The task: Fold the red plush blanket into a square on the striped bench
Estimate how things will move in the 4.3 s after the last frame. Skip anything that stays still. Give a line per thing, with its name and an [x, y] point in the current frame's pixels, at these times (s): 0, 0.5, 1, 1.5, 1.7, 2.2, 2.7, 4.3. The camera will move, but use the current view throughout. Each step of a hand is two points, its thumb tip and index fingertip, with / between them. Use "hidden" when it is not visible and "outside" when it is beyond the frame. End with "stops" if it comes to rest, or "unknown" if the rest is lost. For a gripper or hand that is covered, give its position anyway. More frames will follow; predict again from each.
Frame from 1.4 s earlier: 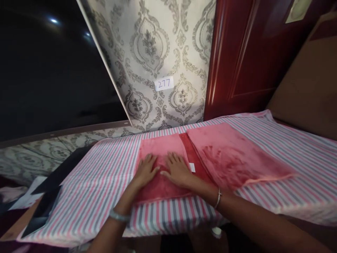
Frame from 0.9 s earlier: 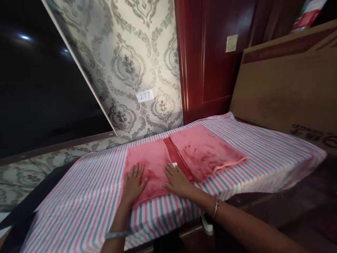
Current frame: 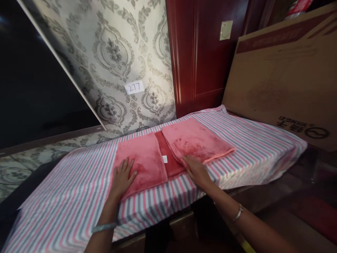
left hand: [134, 171]/[133, 160] [134, 171]/[132, 161] [141, 160]/[140, 153] [174, 146]/[173, 139] [174, 147]/[173, 139] [175, 148]/[173, 141] [170, 135]/[167, 130] [159, 167]/[159, 157]
right hand: [186, 167]/[180, 157] [181, 160]/[178, 150] [171, 165]/[171, 154] [183, 174]/[178, 161] [217, 144]/[217, 135] [221, 147]/[225, 141] [220, 147]/[223, 143] [220, 144]/[221, 142]

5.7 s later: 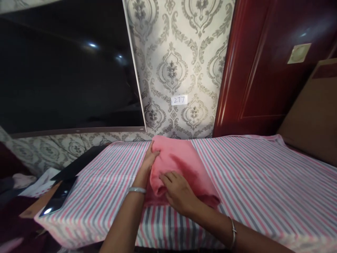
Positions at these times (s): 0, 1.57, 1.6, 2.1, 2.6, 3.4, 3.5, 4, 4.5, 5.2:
red plush blanket: [178, 171] [210, 184] [214, 186] [245, 198] [225, 174] [195, 179] [194, 179] [191, 182] [195, 182] [195, 182]
left hand: [158, 152]/[155, 141] [169, 197]/[164, 183] [168, 198]/[164, 183] [168, 194]/[164, 183] [168, 145]/[161, 143] [156, 208]/[155, 197] [154, 198]/[151, 190] [155, 188]/[147, 180] [186, 167]/[182, 153] [197, 183]/[194, 167]

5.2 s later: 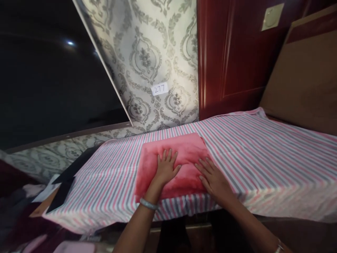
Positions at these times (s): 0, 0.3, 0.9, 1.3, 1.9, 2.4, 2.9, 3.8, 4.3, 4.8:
left hand: [179, 165]/[177, 152] [165, 163]/[164, 155] [150, 191]/[148, 177] [158, 187]/[157, 172] [195, 196]/[193, 178] [196, 196]/[193, 178] [173, 192]/[173, 174] [178, 196]/[174, 176] [159, 195]/[157, 179] [161, 195]/[158, 181]
right hand: [199, 175]/[194, 164] [201, 171]/[197, 159] [209, 183]/[192, 172] [195, 171]/[187, 163] [181, 147]/[177, 140] [182, 144]/[180, 139] [163, 165]/[155, 159] [162, 149]/[160, 144] [148, 173]/[141, 169] [146, 150]/[146, 148]

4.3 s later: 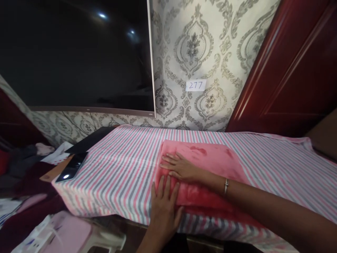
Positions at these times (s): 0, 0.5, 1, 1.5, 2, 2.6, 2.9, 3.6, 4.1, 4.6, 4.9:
left hand: [177, 201]/[179, 183] [178, 202]/[177, 185] [176, 200]/[176, 182] [182, 190]/[188, 173] [230, 163]/[231, 151] [228, 149]/[223, 145] [231, 150]/[226, 142] [208, 157]/[210, 148] [205, 149]/[204, 144] [210, 161]/[212, 157] [189, 164]/[192, 156]
right hand: [168, 173]/[159, 166] [164, 145]/[162, 143] [164, 141]/[163, 136] [218, 194]/[209, 177] [216, 197]/[211, 178] [215, 197]/[210, 177] [219, 196]/[211, 179] [201, 198]/[190, 182] [200, 197]/[190, 181] [195, 192]/[185, 181] [177, 190]/[168, 178]

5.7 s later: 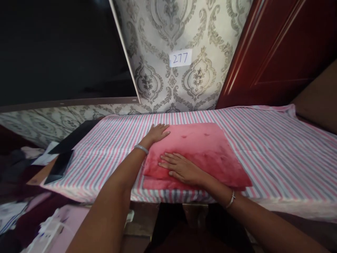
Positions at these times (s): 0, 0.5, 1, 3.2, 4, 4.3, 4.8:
left hand: [169, 132]/[169, 126] [170, 163]/[168, 149] [166, 161]/[166, 150] [208, 130]/[209, 130] [204, 129]/[206, 128] [200, 128]/[202, 127] [204, 131]/[208, 131]
right hand: [168, 173]/[159, 165] [195, 164]/[188, 154] [231, 165]/[222, 151] [219, 130]/[215, 127] [209, 133]/[213, 121] [209, 135]/[208, 125] [206, 134]/[204, 126]

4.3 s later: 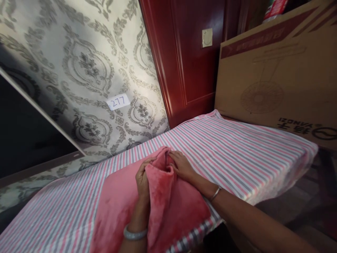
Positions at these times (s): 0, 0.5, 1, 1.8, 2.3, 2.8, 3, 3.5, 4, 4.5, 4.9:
red plush blanket: [150, 200] [149, 200] [150, 201] [148, 205] [146, 206] [146, 209] [146, 214] [147, 210] [147, 203] [150, 197] [151, 197]
left hand: [151, 166]/[154, 164] [156, 168]/[160, 166] [158, 168]/[162, 164] [162, 170]/[168, 171] [167, 173]/[174, 169] [180, 178]/[180, 164] [179, 174]/[180, 162] [183, 170]/[180, 174] [180, 170]/[181, 171] [172, 164]/[173, 168] [166, 162]/[169, 165]
right hand: [170, 164]/[166, 154] [167, 164]/[163, 156] [173, 162]/[167, 156] [191, 173]/[184, 176] [191, 199]/[186, 188] [198, 205]/[195, 183] [198, 208]/[194, 183] [191, 206]/[184, 184] [180, 161]/[177, 152] [178, 155]/[174, 153] [174, 156]/[173, 154]

